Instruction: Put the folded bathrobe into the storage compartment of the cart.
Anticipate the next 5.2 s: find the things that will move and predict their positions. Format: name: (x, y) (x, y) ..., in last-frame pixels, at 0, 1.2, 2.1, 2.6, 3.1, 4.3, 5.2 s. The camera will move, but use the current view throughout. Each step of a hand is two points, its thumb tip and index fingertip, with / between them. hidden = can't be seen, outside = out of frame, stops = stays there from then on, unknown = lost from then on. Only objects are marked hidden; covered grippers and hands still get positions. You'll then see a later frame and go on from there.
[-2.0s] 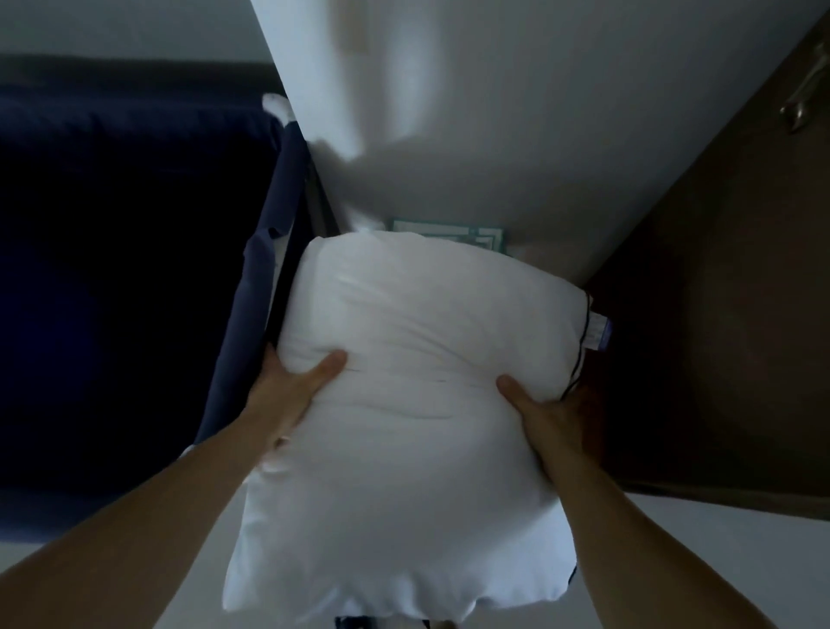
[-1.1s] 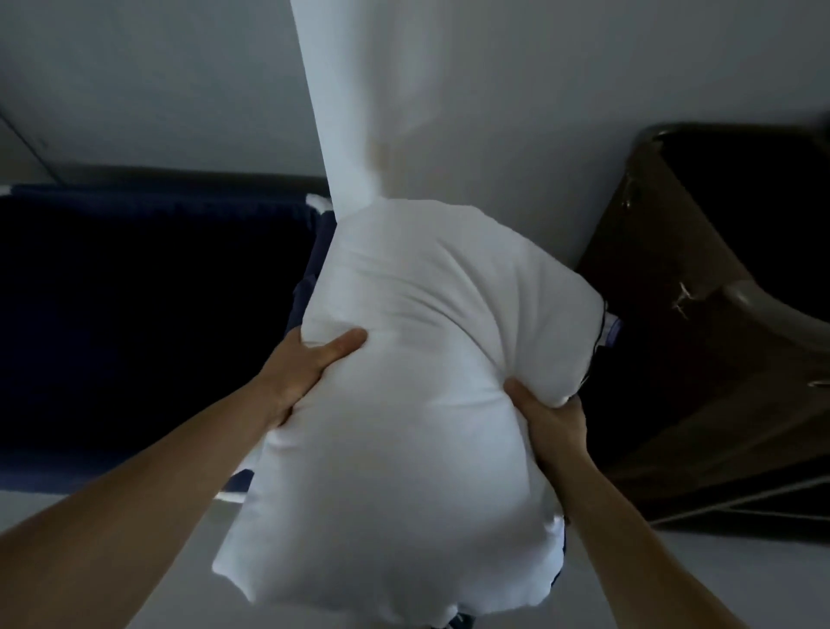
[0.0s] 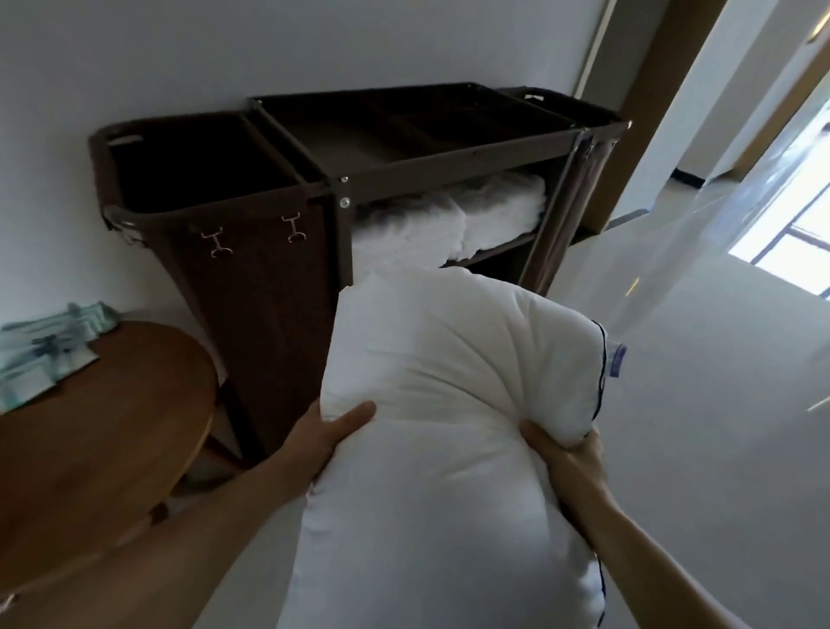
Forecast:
folded white bathrobe with dark piping: (447, 454) (454, 342) (448, 335) (455, 336) (422, 330) (402, 314) (469, 276)
left hand: (374, 409)/(363, 392) (420, 337)/(386, 325) (460, 372)/(453, 344) (428, 366)/(430, 323) (406, 347)/(412, 306) (374, 328)/(388, 305) (396, 340)/(362, 299)
right hand: (519, 428)/(556, 417) (466, 326)/(468, 315) (446, 290)/(447, 295) unknown

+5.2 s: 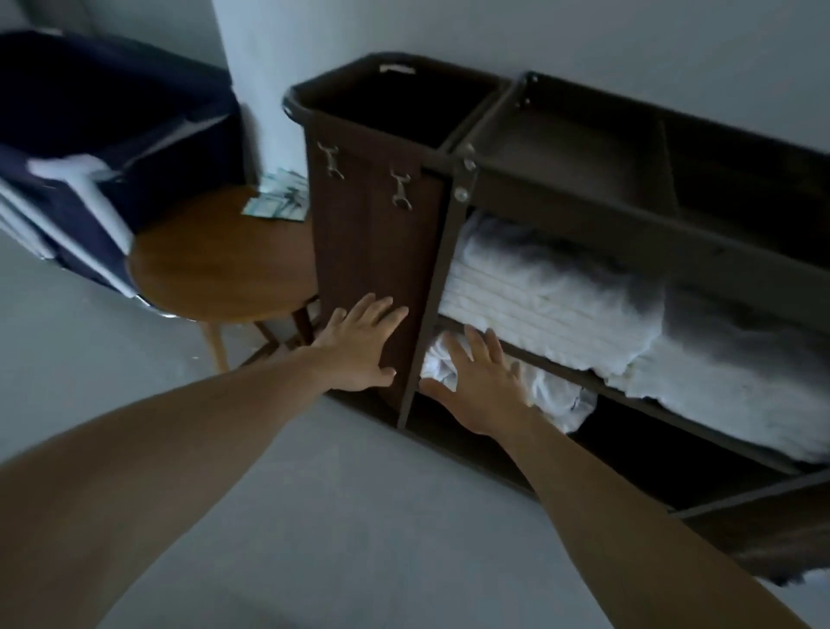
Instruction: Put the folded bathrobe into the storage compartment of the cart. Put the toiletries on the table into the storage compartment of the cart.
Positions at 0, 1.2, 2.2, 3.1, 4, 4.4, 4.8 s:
small white and teal sachet: hidden (263, 209) (263, 209) (253, 213) (222, 156) (216, 61) outside
small white and teal sachet: hidden (222, 133) (259, 170) (262, 181) (247, 158) (200, 69) outside
left hand: (392, 371)/(403, 303) (142, 188)/(149, 141) (224, 191)/(225, 182) (243, 205)/(253, 206) (214, 146)/(215, 149) (203, 54)/(201, 58) outside
right hand: (422, 377)/(447, 329) (190, 182)/(223, 174) (254, 188)/(268, 188) (270, 197)/(274, 196) (263, 194)/(266, 186) (238, 118)/(254, 105) (256, 6)/outside

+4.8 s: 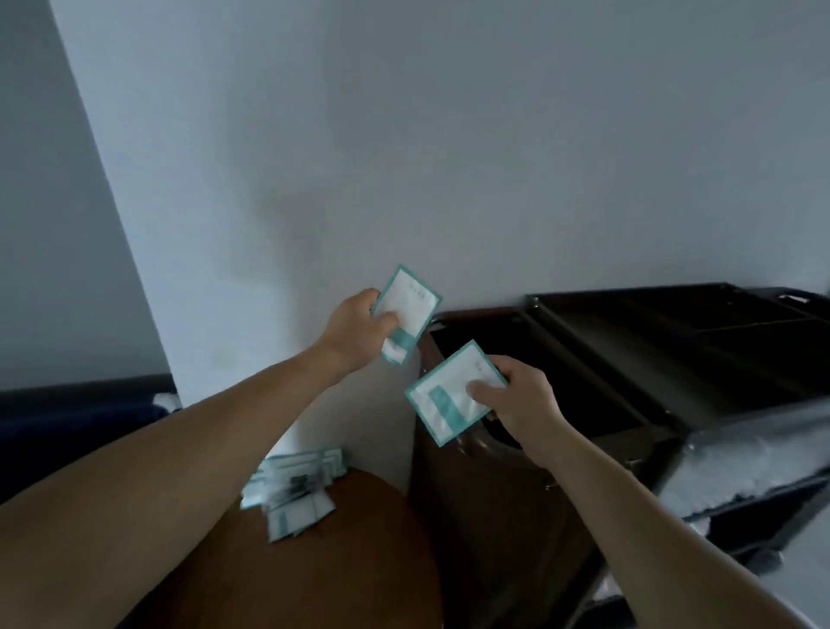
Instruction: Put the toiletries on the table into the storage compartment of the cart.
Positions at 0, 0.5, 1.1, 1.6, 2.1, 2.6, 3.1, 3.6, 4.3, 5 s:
small white and teal sachet: (405, 314) (793, 361) (788, 312) (696, 273) (669, 281) (679, 274) (678, 291) (663, 312) (719, 309) hidden
small white and teal sachet: (455, 393) outside outside (780, 289) (682, 300) (716, 291) (716, 291) (716, 291) hidden hidden
left hand: (393, 314)/(382, 321) (767, 349)/(760, 353) (762, 306)/(766, 308) (666, 277)/(662, 278) (630, 291)/(627, 290) (638, 285)/(632, 286) (652, 283)/(653, 287) (635, 301)/(634, 302) (618, 349)/(579, 338) (400, 552)/(353, 546)
right hand: (467, 385)/(469, 364) outside outside (730, 296)/(736, 297) (631, 319)/(632, 322) (638, 294)/(644, 304) (654, 300)/(654, 302) (643, 319)/(644, 316) (615, 321)/(591, 310) (419, 425)/(393, 399)

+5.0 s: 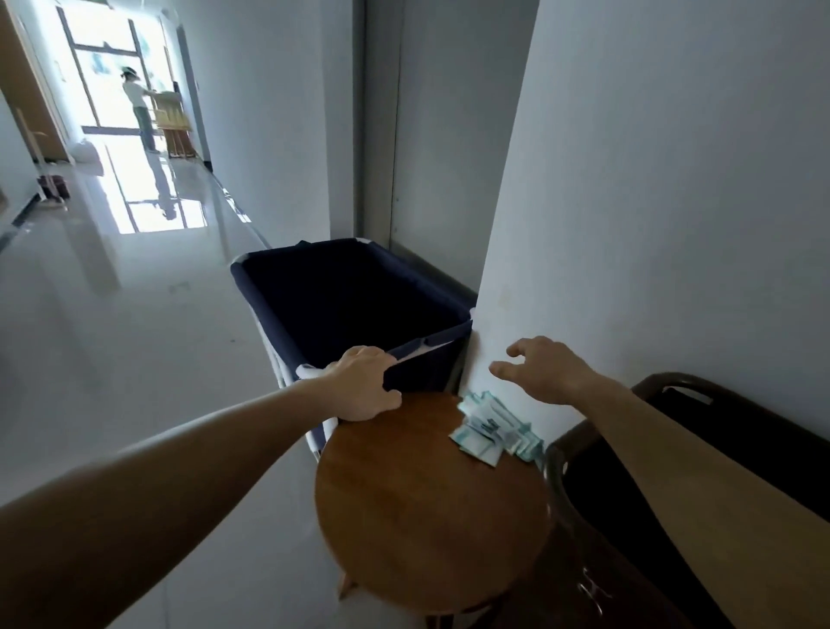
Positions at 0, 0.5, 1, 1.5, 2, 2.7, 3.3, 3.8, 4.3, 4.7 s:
small white and teal sachet: (473, 442) (473, 442) (473, 442) (459, 450) (451, 474) (455, 398) (524, 300) (795, 408) hidden hidden
small white and teal sachet: (493, 453) (493, 453) (493, 453) (484, 452) (477, 455) (481, 436) (523, 353) (785, 561) hidden hidden
left hand: (400, 393)/(396, 374) (424, 359)/(423, 340) (442, 404)/(443, 403) (445, 436)/(450, 428) (443, 460)/(444, 449) (447, 387)/(447, 387) (495, 284)/(496, 288) (717, 366)/(710, 373) unknown
right hand: (488, 362)/(508, 350) (454, 361)/(467, 350) (456, 433)/(477, 429) (447, 463)/(459, 452) (478, 459)/(494, 455) (475, 445)/(483, 435) (519, 353)/(525, 347) (746, 561)/(816, 589) unknown

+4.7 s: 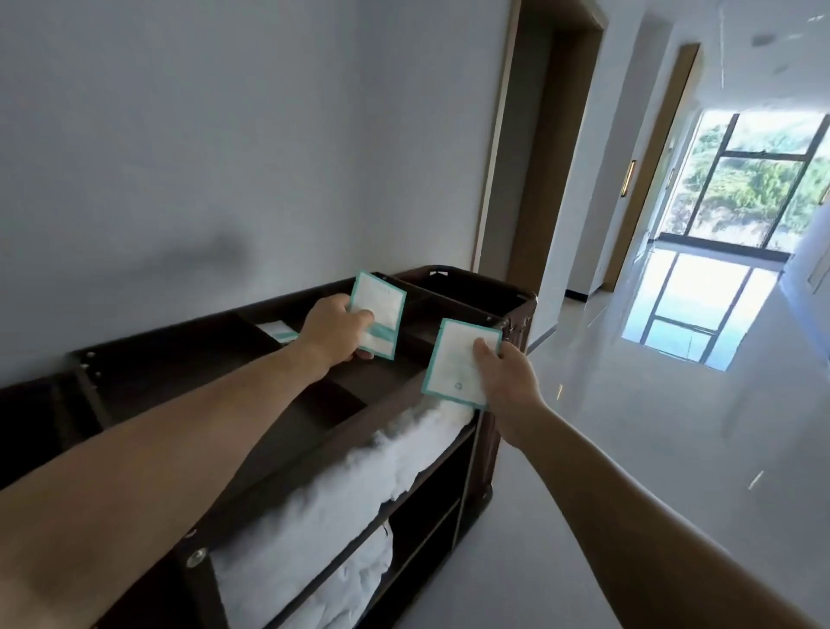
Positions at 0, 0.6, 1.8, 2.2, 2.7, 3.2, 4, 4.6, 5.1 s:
small white and teal sachet: (377, 315) (282, 282) (254, 289) (283, 291) (298, 332) (300, 327) hidden hidden hidden
small white and teal sachet: (462, 363) (353, 292) (316, 296) (316, 296) (316, 296) (316, 296) hidden hidden hidden
left hand: (367, 311)/(368, 313) (279, 280)/(279, 283) (251, 288)/(253, 290) (277, 290)/(280, 296) (231, 302)/(233, 303) (216, 312)/(216, 315) unknown
right hand: (479, 343)/(472, 347) (354, 293)/(358, 293) (285, 294)/(293, 310) (285, 289)/(290, 291) (302, 327)/(310, 327) (299, 308)/(297, 304) outside unknown

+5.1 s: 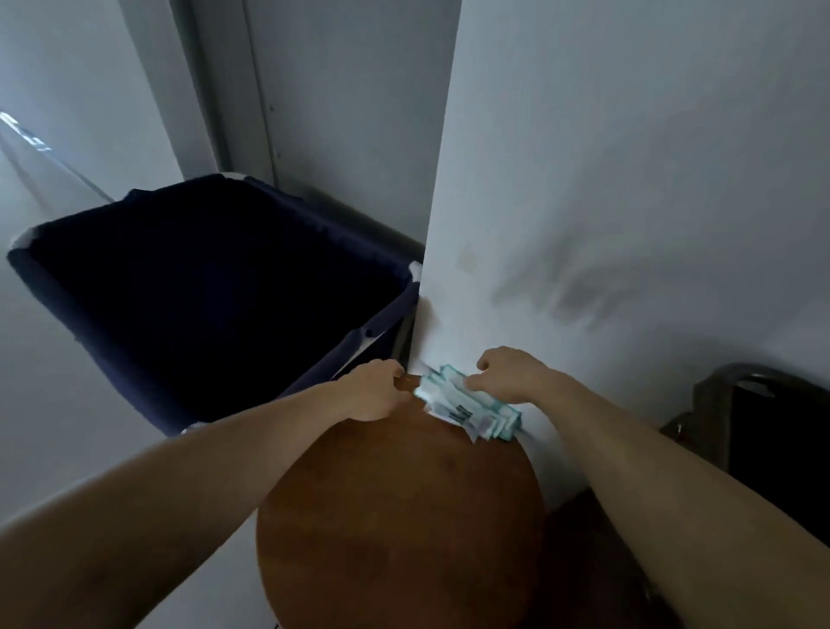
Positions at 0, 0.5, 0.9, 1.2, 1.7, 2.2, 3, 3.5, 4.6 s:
frosted toiletry packet with black label: (460, 407) (460, 407) (460, 407) (460, 407) (427, 428) (404, 409) (462, 330) (776, 415) hidden
frosted toiletry packet with black label: hidden (447, 395) (447, 395) (447, 395) (438, 417) (433, 429) (476, 352) outside hidden
left hand: (412, 391)/(401, 370) (420, 398)/(417, 393) (431, 408)/(428, 393) (441, 414)/(437, 387) (420, 436)/(419, 431) (404, 405)/(406, 420) (467, 335)/(468, 341) outside unknown
right hand: (466, 380)/(481, 370) (465, 407)/(477, 408) (455, 422)/(466, 410) (456, 422)/(457, 418) (456, 425)/(461, 415) (424, 449)/(436, 461) (480, 365)/(483, 370) (789, 573)/(782, 603) unknown

